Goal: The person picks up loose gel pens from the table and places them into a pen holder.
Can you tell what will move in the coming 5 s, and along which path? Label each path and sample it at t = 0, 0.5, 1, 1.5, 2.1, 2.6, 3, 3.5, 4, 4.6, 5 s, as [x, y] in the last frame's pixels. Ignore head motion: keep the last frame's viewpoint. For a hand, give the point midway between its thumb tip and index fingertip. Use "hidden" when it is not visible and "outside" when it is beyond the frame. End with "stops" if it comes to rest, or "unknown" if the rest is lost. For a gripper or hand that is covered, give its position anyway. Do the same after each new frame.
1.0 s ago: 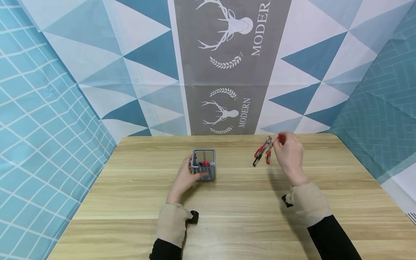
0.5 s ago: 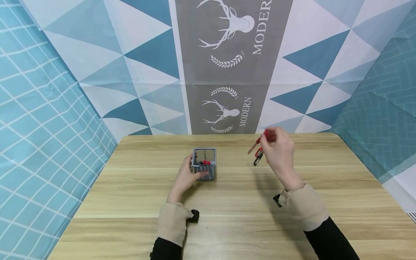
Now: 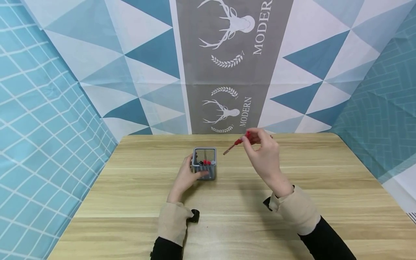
red gel pen: [237, 143] [221, 150] [216, 154] [214, 157] [213, 158] [213, 158] [213, 158] hidden hidden hidden hidden
right hand: [241, 134] [224, 144] [214, 153] [210, 156] [209, 158] [212, 157] [222, 160] [241, 154] [250, 157] [252, 164] [253, 164]

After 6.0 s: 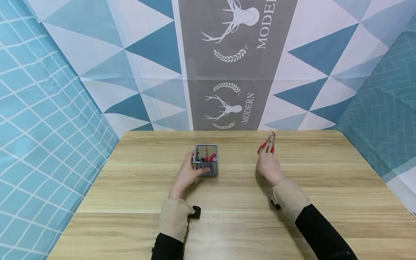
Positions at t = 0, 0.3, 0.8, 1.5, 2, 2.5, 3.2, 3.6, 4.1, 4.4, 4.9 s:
black gel pen: [267, 147] [268, 147] [269, 145] [268, 145] [266, 148] [262, 146] [239, 146] [224, 145] [208, 146] [199, 150] [195, 154]
right hand: [259, 163] [262, 160] [268, 157] [270, 148] [270, 140] [265, 131] [242, 134] [227, 136] [212, 138] [202, 143] [193, 152]

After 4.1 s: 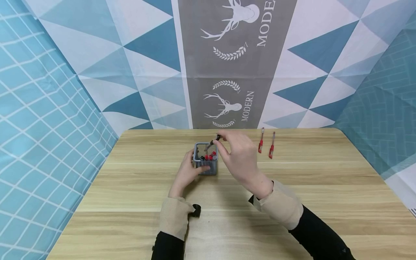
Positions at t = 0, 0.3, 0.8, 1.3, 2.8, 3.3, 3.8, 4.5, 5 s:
black gel pen: [212, 143] [205, 148] [200, 152] hidden hidden hidden hidden hidden hidden
right hand: [212, 137] [202, 142] [194, 150] [192, 155] [203, 152] [236, 137] [256, 143] [267, 149] [266, 151]

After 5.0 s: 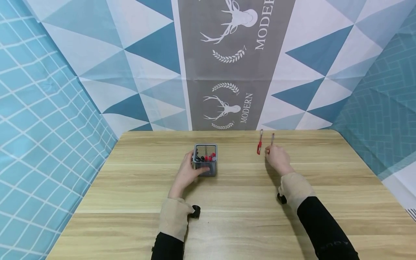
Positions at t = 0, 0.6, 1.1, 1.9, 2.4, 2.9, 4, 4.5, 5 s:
red gel pen: [272, 141] [272, 141] [271, 142] [275, 141] [271, 141] [271, 139] [252, 135] [236, 139] [223, 141]
right hand: [264, 153] [265, 157] [268, 156] [274, 154] [276, 148] [275, 140] [253, 126] [239, 130] [224, 134]

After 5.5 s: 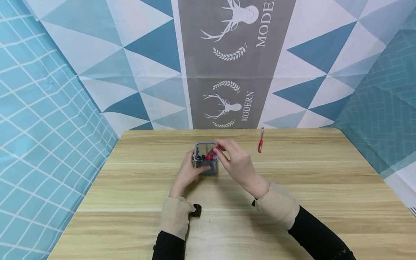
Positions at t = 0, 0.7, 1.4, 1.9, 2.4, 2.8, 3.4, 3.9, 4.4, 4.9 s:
red gel pen: [215, 150] [211, 153] [208, 156] [208, 155] [209, 154] [211, 153] hidden hidden hidden hidden
right hand: [212, 146] [204, 150] [203, 153] [203, 152] [204, 151] [215, 146] [241, 139] [252, 146] [255, 150] [256, 156]

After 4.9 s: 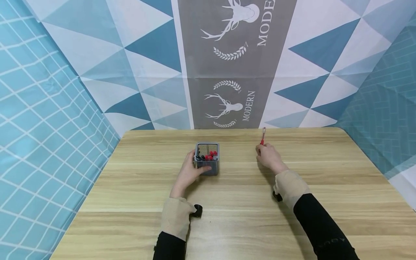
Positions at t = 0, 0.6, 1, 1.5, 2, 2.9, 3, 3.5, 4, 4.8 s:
red gel pen: [263, 140] [261, 141] [254, 143] [254, 146] [256, 144] [240, 136] [236, 137] [221, 141] [208, 148] [201, 155]
right hand: [258, 157] [257, 157] [256, 155] [259, 154] [260, 146] [243, 128] [240, 127] [227, 129] [213, 138] [200, 153]

